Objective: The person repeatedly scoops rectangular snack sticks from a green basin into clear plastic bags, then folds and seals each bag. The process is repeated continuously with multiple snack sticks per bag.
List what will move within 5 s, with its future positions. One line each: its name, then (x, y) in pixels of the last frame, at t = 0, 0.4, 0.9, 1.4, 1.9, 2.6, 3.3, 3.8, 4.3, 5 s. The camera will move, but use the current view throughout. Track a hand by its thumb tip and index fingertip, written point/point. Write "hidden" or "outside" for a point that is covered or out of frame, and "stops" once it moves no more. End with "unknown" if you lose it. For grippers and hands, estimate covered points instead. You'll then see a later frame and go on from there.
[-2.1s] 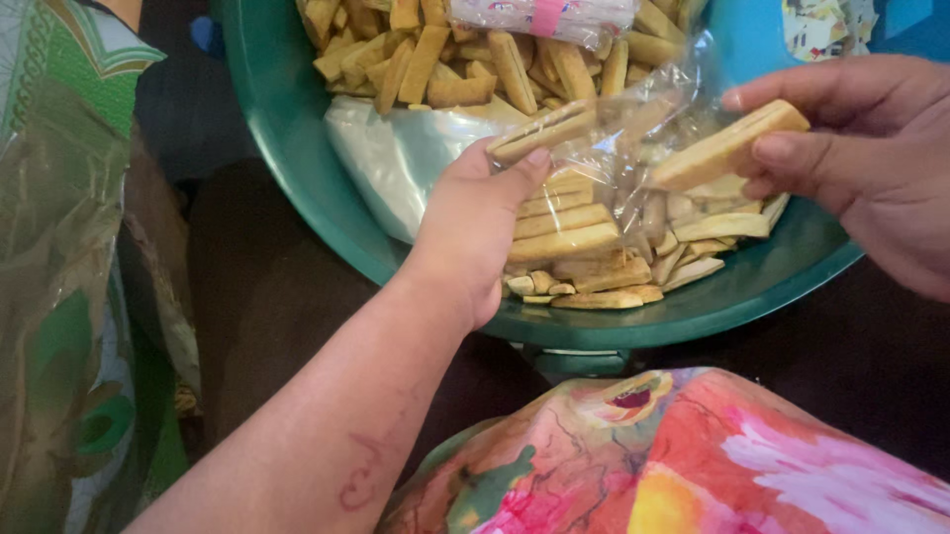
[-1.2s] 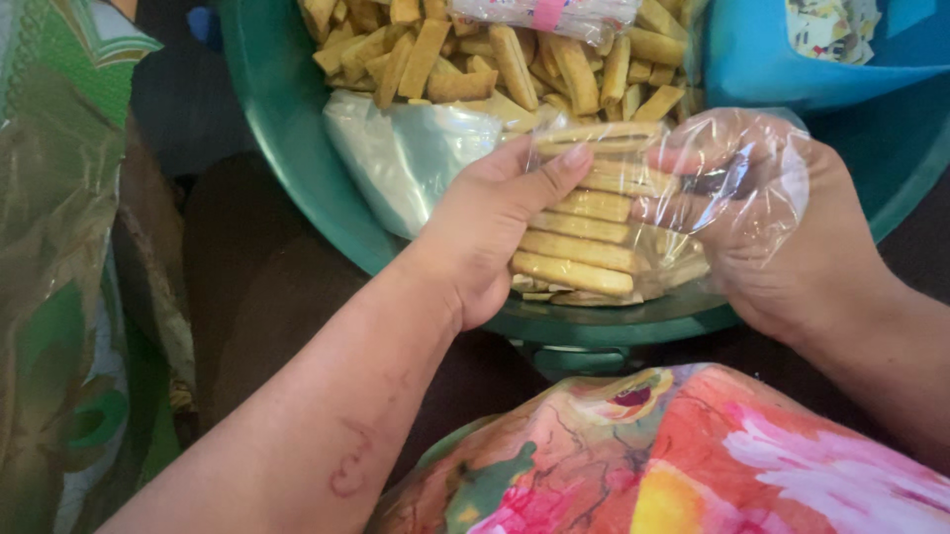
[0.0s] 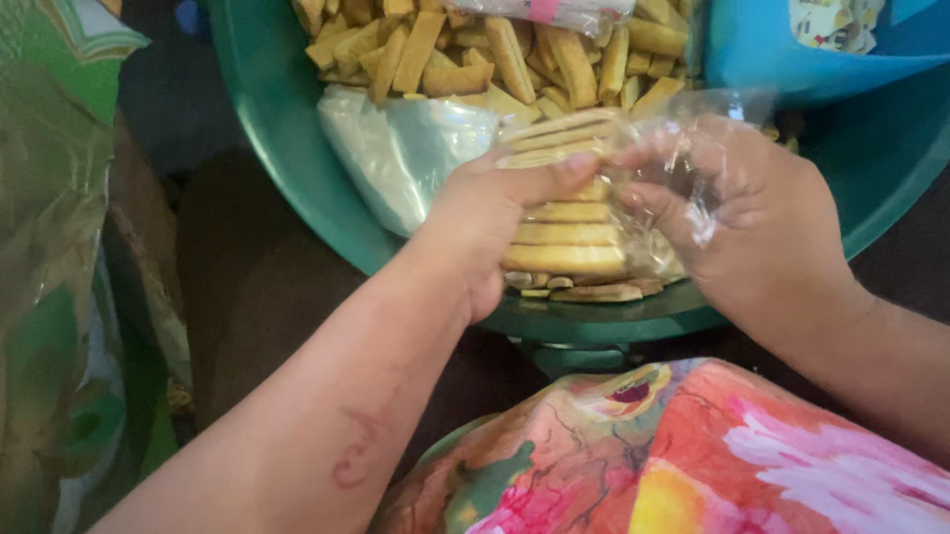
clear plastic bag of snack sticks: (609, 190) (601, 199) (602, 194) (584, 167) (630, 196) (621, 197) (622, 200) (631, 233) (619, 214) (618, 217)
thin yellow snack stick: hidden hidden hidden (765, 126) (708, 151) (635, 168) (612, 178) hidden hidden hidden
left hand: (582, 158)/(578, 149) (584, 165)/(575, 141) (582, 170)/(555, 130) (554, 138)/(538, 125) (610, 159)/(585, 140) (609, 173)/(570, 129) (531, 118)/(573, 120) (645, 217)/(631, 167) (594, 165)/(612, 167) (582, 161)/(595, 158)
right hand: (631, 196)/(635, 162) (646, 225)/(616, 187) (751, 203)/(770, 194) (783, 109)/(764, 110) (731, 164)/(717, 141) (678, 186)/(695, 169) (677, 198)/(669, 173) (668, 226)/(680, 119) (663, 208)/(645, 147) (644, 215)/(630, 137)

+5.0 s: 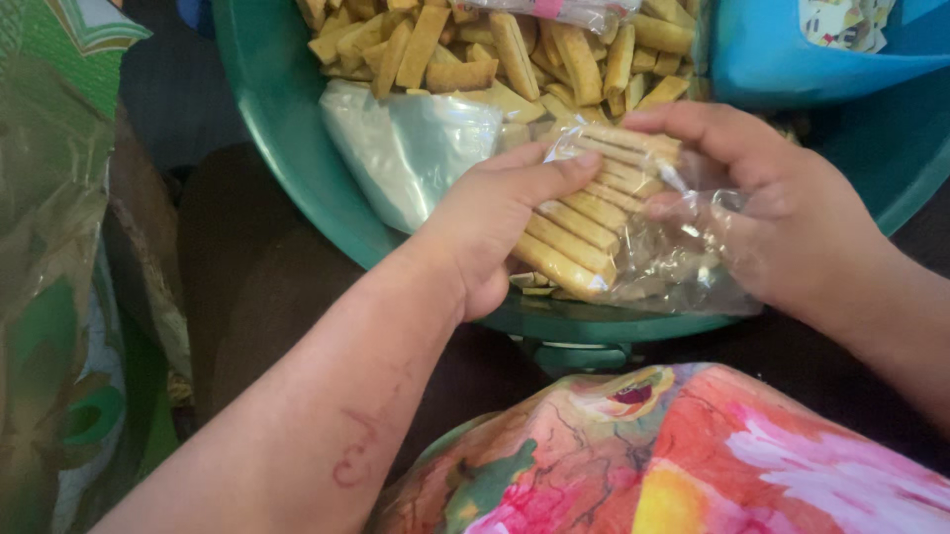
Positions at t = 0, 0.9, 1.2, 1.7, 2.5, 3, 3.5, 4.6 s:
clear plastic bag of snack sticks: (623, 217) (623, 207) (618, 209) (623, 226) (595, 202) (610, 243) (611, 240) (586, 175)
blue plastic container of labels: (828, 44) (828, 44) (828, 44) (828, 44) (828, 44) (852, 21) outside (833, 23)
left hand: (589, 160)/(601, 157) (581, 146)/(599, 159) (574, 153)/(588, 145) (613, 205)/(608, 176) (570, 195)/(539, 136) (597, 239)/(564, 191) (592, 241)/(564, 189) (539, 146)/(539, 138)
right hand: (649, 215)/(636, 136) (652, 218)/(652, 165) (640, 204)/(627, 190) (634, 217)/(622, 205) (742, 143)/(743, 111) (782, 114)/(811, 35) (716, 113)/(773, 28) (774, 143)/(789, 89)

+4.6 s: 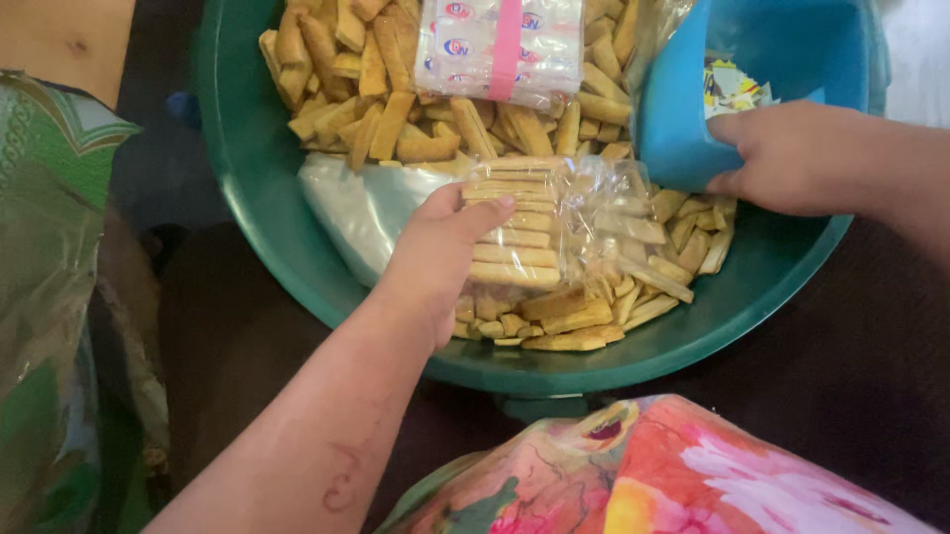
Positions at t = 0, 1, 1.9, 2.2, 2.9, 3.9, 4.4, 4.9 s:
clear plastic bag of snack sticks: (549, 223) (546, 240) (547, 243) (549, 242) (554, 238) (573, 204) (582, 199) (582, 221)
small white and yellow paper label: hidden hidden hidden (735, 118) (750, 114) (667, 173) (637, 174) (597, 227)
left hand: (505, 199)/(506, 189) (516, 216)/(515, 200) (518, 218)/(517, 197) (518, 215)/(520, 198) (518, 197)/(525, 192) (531, 168)/(541, 166) (538, 179)/(529, 170) (573, 211)/(536, 164)
right hand: (720, 186)/(729, 138) (762, 101)/(745, 84) (751, 113)/(740, 98) (752, 105)/(756, 91) (768, 93)/(750, 87) (701, 173)/(683, 164) (665, 177)/(648, 160) (619, 210)/(610, 211)

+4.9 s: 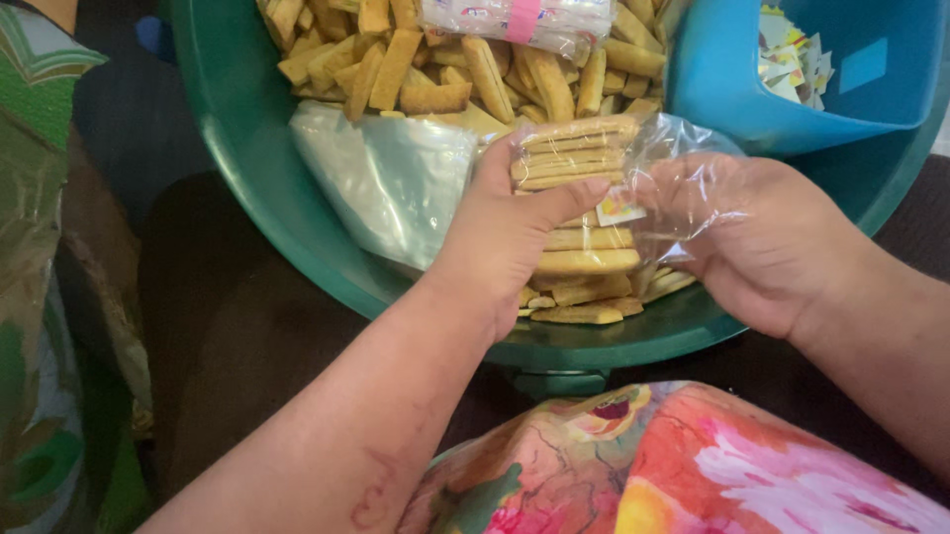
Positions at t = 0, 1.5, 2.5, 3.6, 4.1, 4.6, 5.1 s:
clear plastic bag of snack sticks: (606, 197) (594, 185) (595, 190) (591, 179) (589, 184) (588, 178) (582, 181)
small white and yellow paper label: (620, 205) (600, 193) (592, 210) (538, 203) (533, 214) stops
left hand: (600, 186)/(558, 134) (583, 178)/(545, 133) (573, 190)/(547, 121) (552, 151)/(549, 138) (560, 164)/(549, 141) (554, 159)/(556, 145) (551, 157)/(538, 143)
right hand: (647, 187)/(636, 188) (645, 187)/(634, 181) (619, 206)/(626, 197) (640, 211)/(623, 182) (638, 204)/(609, 194) (645, 213)/(606, 177) (633, 221)/(588, 192)

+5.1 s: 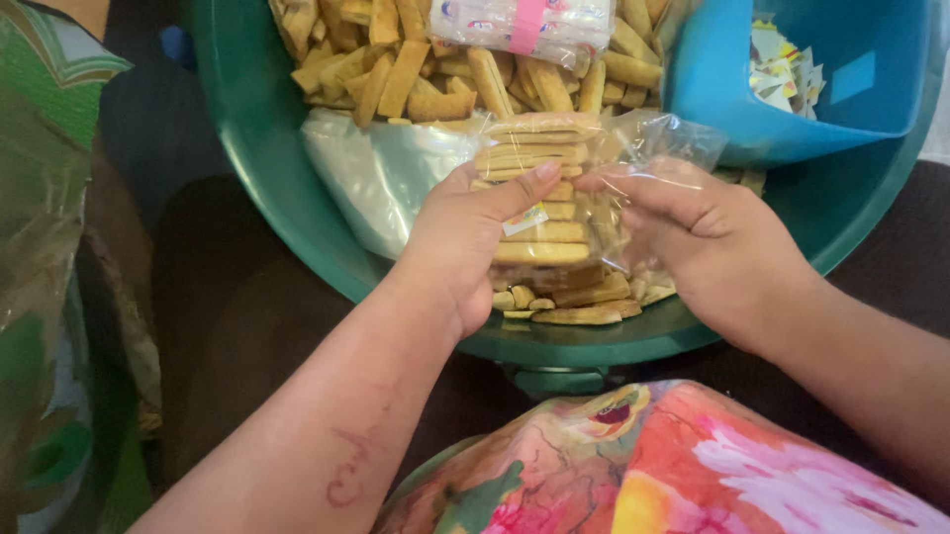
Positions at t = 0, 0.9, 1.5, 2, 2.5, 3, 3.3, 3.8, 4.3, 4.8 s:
clear plastic bag of snack sticks: (579, 188) (586, 197) (564, 171) (558, 168) (574, 189) (593, 214) (619, 225) (622, 217) (634, 214) (610, 209)
small white and yellow paper label: (524, 221) (514, 224) hidden hidden (509, 204) (523, 237) (563, 268) (562, 254) (577, 252) (548, 242)
golden snack stick: hidden hidden hidden hidden hidden hidden (602, 159) (587, 156) (599, 151) (586, 141)
left hand: (548, 166)/(536, 152) (519, 155)/(528, 159) (539, 162)/(490, 78) (533, 160)/(485, 71) (493, 174)/(520, 168) (537, 148)/(566, 156) (563, 176)/(578, 176) (574, 169)/(588, 174) (575, 179)/(585, 190) (559, 158)/(575, 155)
right hand: (629, 228)/(585, 199) (683, 207)/(674, 189) (656, 189)/(626, 197) (646, 198)/(634, 205) (676, 182)/(647, 179) (695, 194)/(646, 160) (656, 174)/(650, 161) (643, 162)/(634, 164) (653, 146)/(652, 136) (659, 157)/(670, 137)

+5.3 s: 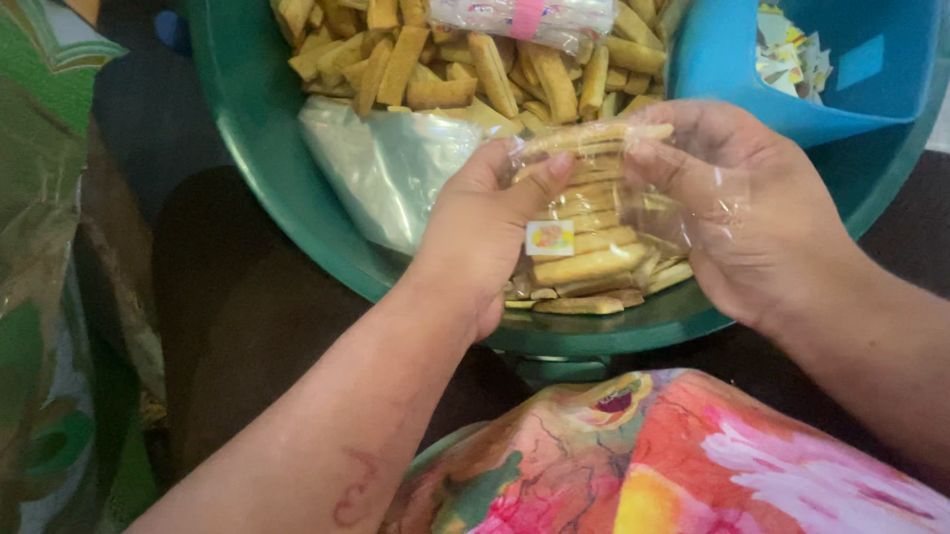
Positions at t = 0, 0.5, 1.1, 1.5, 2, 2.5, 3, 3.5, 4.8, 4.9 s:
clear plastic bag of snack sticks: (612, 203) (601, 203) (573, 189) (504, 175) (528, 160) (539, 195) (533, 182) (549, 262) (568, 195) (574, 196)
blue plastic container of labels: (799, 62) (799, 62) (803, 50) (805, 53) (820, 46) stops
small white and yellow paper label: (549, 237) (550, 241) (516, 224) (444, 197) (471, 205) (484, 224) (477, 214) (495, 270) (512, 225) (523, 230)
golden snack stick: (606, 135) (623, 132) (682, 137) (686, 186) stops
long pale yellow snack stick: hidden hidden hidden hidden hidden hidden hidden hidden (696, 139) (671, 145)
left hand: (565, 160)/(565, 150) (562, 155)/(564, 149) (528, 139)/(520, 143) (500, 134)/(451, 102) (476, 124)/(472, 121) (502, 149)/(494, 147) (489, 133)/(484, 128) (538, 209)/(534, 206) (511, 140)/(524, 147) (520, 143)/(535, 149)
right hand: (644, 153)/(642, 132) (631, 143)/(625, 115) (718, 144)/(711, 113) (748, 145)/(701, 113) (662, 237)/(631, 219) (606, 318)/(561, 231) (598, 307)/(612, 260) (633, 213)/(597, 114) (740, 138)/(717, 115) (723, 157)/(708, 123)

